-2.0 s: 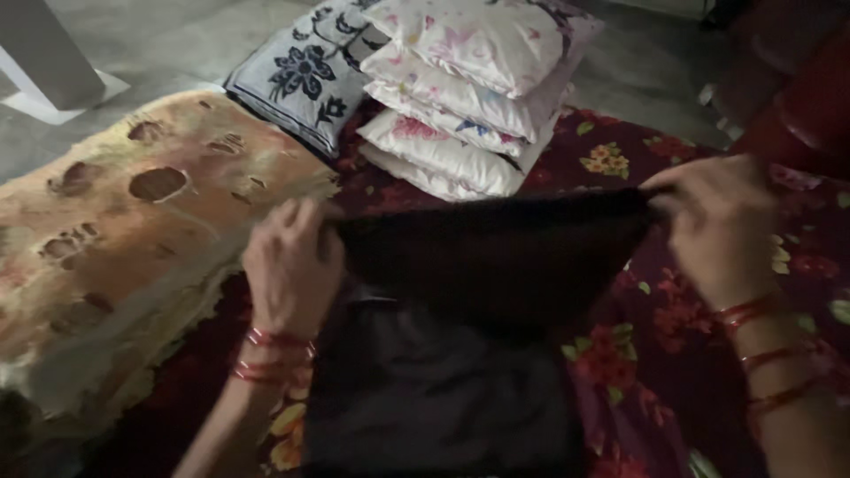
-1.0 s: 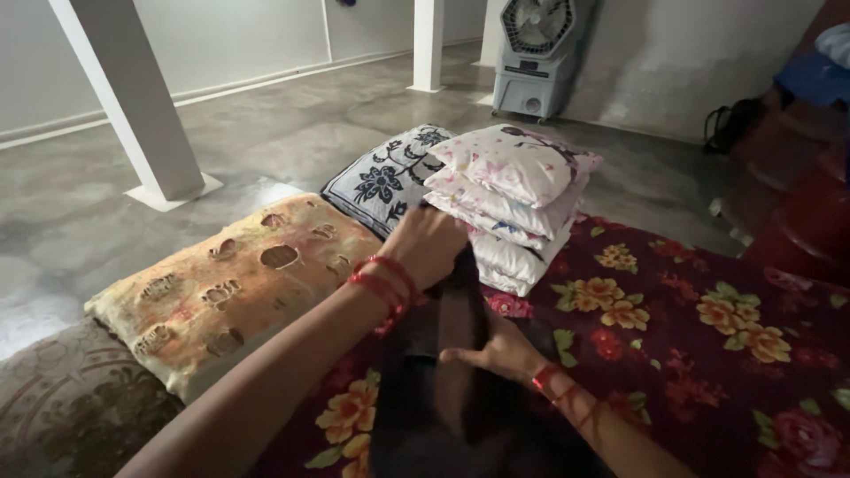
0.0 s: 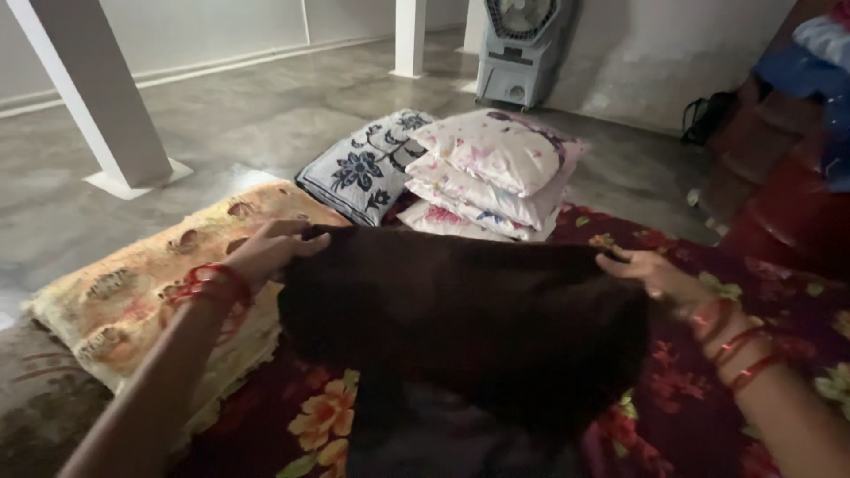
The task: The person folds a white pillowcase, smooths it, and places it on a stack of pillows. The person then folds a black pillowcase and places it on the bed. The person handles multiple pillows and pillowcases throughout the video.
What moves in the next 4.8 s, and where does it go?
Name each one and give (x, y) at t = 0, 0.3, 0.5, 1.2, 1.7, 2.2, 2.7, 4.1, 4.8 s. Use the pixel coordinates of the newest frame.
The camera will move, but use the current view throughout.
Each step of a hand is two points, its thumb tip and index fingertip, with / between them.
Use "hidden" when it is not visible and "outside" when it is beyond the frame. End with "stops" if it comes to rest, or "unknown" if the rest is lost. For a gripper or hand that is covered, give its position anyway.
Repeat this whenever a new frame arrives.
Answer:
black pillowcase: (465, 312) (459, 331) (463, 303) (458, 408) (452, 376) (479, 343) (434, 274) (466, 393) (464, 419)
black pillowcase: (445, 436) (445, 436) (445, 436) (445, 436) (445, 436) (445, 436) (445, 436) (445, 436) (460, 424)
left hand: (326, 241)/(323, 240) (365, 261)/(349, 253) (366, 218)/(360, 215) outside/(336, 460) (419, 435)/(414, 418) (389, 344)/(388, 331) (405, 309)/(408, 302) (338, 455)/(332, 449) outside
right hand: (618, 283)/(596, 246) (575, 279)/(572, 282) (597, 245)/(594, 249) (594, 461)/(592, 454) (534, 447)/(534, 400) (588, 321)/(568, 298) (557, 236)/(546, 234) (593, 459)/(572, 455) outside

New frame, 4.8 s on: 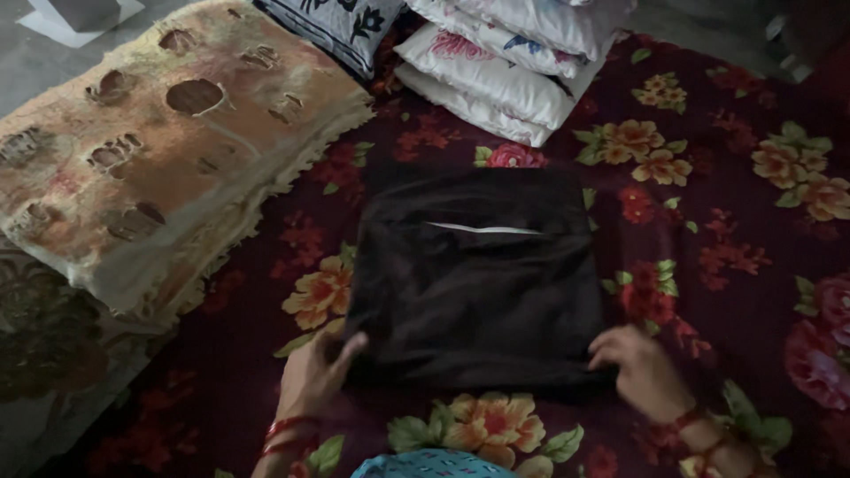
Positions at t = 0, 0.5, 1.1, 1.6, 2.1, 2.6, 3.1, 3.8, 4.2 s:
black pillowcase: (475, 281) (469, 278) (630, 233) (777, 297) (763, 291) (746, 268) stops
black pillowcase: (463, 293) (468, 290) (628, 244) (776, 306) (759, 302) hidden hidden hidden hidden
black pillowcase: hidden hidden hidden hidden hidden hidden outside outside (437, 269)
black pillowcase: hidden hidden hidden hidden hidden hidden outside outside (308, 234)
left hand: (362, 341)/(338, 344) (363, 238)/(345, 240) (536, 168)/(529, 116) (681, 216)/(645, 182) (620, 288)/(623, 250) (433, 285)/(425, 214) outside (139, 470)/(66, 457) (410, 350)/(438, 295)
right hand: (621, 355)/(593, 351) (566, 255)/(587, 254) (732, 242)/(741, 229) outside (817, 394)/outside (582, 303)/(585, 239) outside (269, 439)/(215, 432) (521, 312)/(515, 298)

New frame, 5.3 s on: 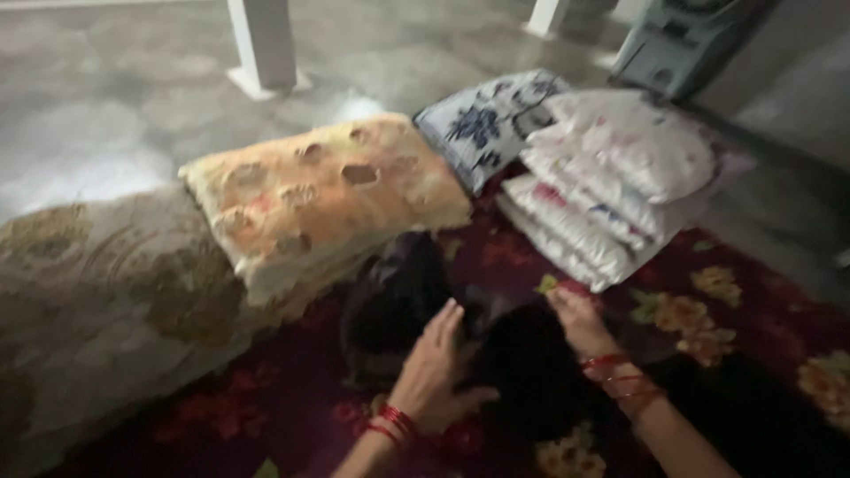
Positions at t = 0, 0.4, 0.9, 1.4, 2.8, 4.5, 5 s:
black pillowcase: (531, 365) (681, 329) outside outside outside outside outside
black pillowcase: hidden hidden hidden hidden hidden (558, 344) (581, 362)
left hand: (490, 387)/(456, 306) (654, 276)/(628, 239) outside outside outside (706, 416)/(727, 403) (567, 390)/(573, 373)
right hand: (548, 294)/(534, 295) (738, 265)/(717, 227) outside outside outside outside outside

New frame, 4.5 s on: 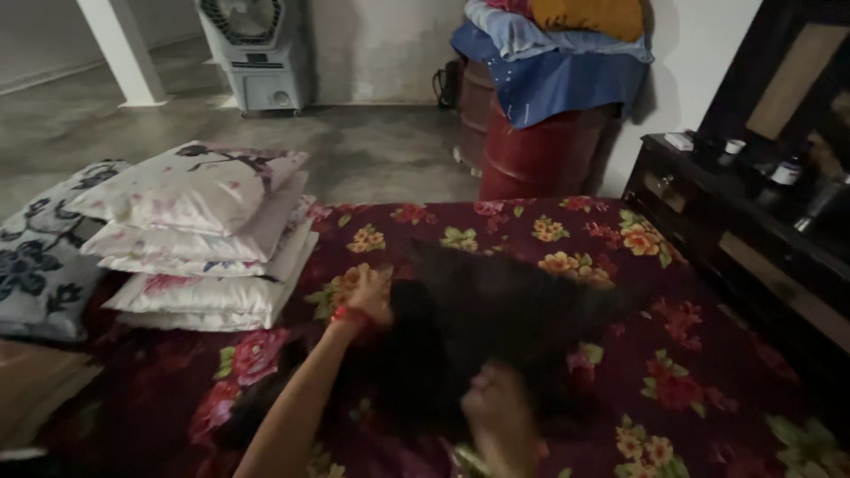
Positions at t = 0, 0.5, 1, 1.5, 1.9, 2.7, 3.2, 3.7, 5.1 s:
black pillowcase: (511, 325) (501, 359) (508, 350) (514, 351) (512, 349) (490, 361) (490, 348) (475, 352) hidden
black pillowcase: (272, 392) (313, 381) (245, 381) (252, 387) (252, 387) (252, 387) (252, 387) (252, 387) (431, 274)
left hand: (408, 342)/(415, 321) (316, 415)/(318, 393) (262, 351)/(237, 332) (441, 364)/(426, 344) (441, 345)/(428, 313) (406, 392)/(394, 370) (404, 408)/(394, 378) (378, 394)/(369, 377) (316, 192)/(306, 196)
right hand: (479, 389)/(492, 368) (438, 427)/(436, 415) (487, 390)/(486, 387) (603, 372)/(609, 372) (592, 351)/(607, 356) (570, 362)/(580, 354) (583, 383)/(598, 369) (493, 402)/(497, 385) (448, 214)/(472, 181)

